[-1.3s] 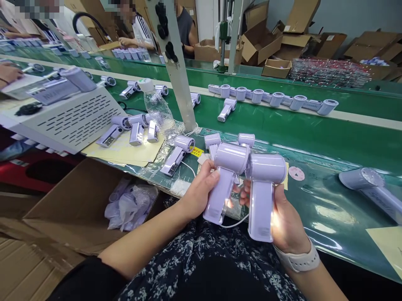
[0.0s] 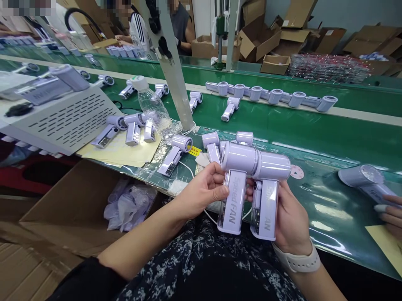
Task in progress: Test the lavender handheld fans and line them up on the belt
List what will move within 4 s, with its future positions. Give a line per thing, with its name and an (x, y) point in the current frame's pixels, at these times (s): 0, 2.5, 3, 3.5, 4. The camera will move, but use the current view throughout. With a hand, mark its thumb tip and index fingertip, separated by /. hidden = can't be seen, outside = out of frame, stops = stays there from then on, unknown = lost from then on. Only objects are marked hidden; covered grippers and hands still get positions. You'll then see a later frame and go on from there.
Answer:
lavender handheld fan: (236, 182) (202, 181) (209, 182) (239, 176) (219, 182)
lavender handheld fan: (268, 191) hidden (264, 193) (250, 205) hidden
left hand: (234, 190)/(232, 174) (216, 167)/(231, 158) (218, 161)/(234, 161) (238, 183)/(229, 150) (208, 151)/(236, 160)

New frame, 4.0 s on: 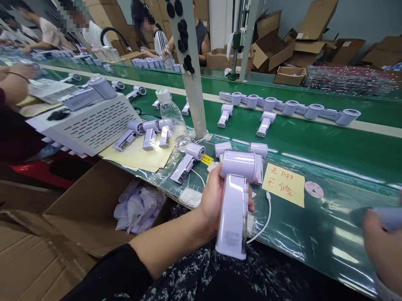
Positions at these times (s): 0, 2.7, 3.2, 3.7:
lavender handheld fan: (236, 196) hidden hidden (269, 180)
clear plastic bag: hidden hidden outside (171, 186)

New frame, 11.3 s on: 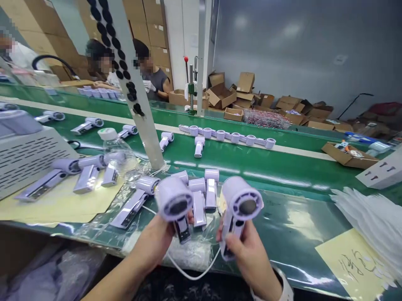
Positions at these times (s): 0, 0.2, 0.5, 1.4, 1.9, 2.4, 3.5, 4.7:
lavender handheld fan: (177, 209) (176, 224) (172, 230) (178, 227) (177, 225) (177, 221) (181, 234) (168, 282)
lavender handheld fan: (237, 214) (233, 217) (220, 225) (215, 230) (218, 227) (219, 224) (223, 239) (216, 267)
left hand: (173, 209)/(185, 200) (184, 239)/(193, 223) (187, 250)/(190, 234) (188, 238)/(190, 228) (187, 235)/(188, 217) (188, 231)/(185, 217) (180, 224)/(195, 224) (184, 263)/(185, 262)
right hand: (225, 234)/(221, 219) (229, 229)/(221, 219) (217, 239)/(210, 226) (215, 235)/(206, 234) (217, 233)/(210, 229) (218, 230)/(211, 225) (229, 221)/(219, 242) (215, 264)/(213, 234)

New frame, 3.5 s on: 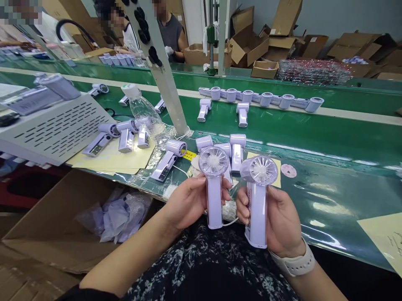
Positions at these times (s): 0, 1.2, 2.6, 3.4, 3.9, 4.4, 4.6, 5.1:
lavender handheld fan: (214, 184) (213, 221) hidden hidden hidden hidden hidden hidden
lavender handheld fan: (258, 196) (256, 218) hidden hidden hidden hidden hidden hidden
lavender handheld fan: (242, 113) (242, 113) (242, 113) (242, 113) (270, 84) (218, 95) (220, 107) (198, 176)
lavender handheld fan: (204, 109) (204, 109) (204, 109) (204, 109) (204, 109) (235, 97) (231, 107) (221, 167)
left hand: (210, 177)/(224, 180) (216, 209)/(217, 209) unknown
right hand: (262, 180)/(251, 197) (247, 215)/(247, 189) unknown

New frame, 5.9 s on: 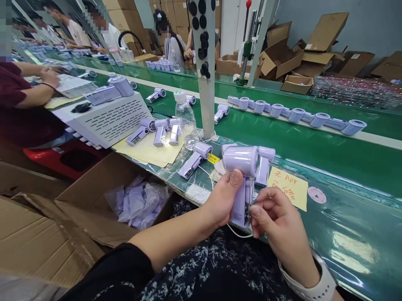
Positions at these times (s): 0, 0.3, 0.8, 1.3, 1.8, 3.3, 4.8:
lavender handheld fan: (239, 180) (243, 188) (245, 189) (244, 191) (246, 192) (250, 191) hidden
lavender handheld fan: (251, 191) (255, 196) (255, 196) (254, 198) (257, 199) (208, 164) hidden
left hand: (239, 168)/(252, 172) (242, 176)/(262, 187) (242, 175)/(259, 189) (239, 177)/(257, 194) (243, 181)/(257, 197) (150, 150)/(146, 150) outside
right hand: (250, 203)/(257, 206) (248, 201)/(257, 216) (252, 205)/(258, 206) (251, 206)/(259, 208) (248, 211)/(260, 211) (245, 201)/(244, 201) unknown

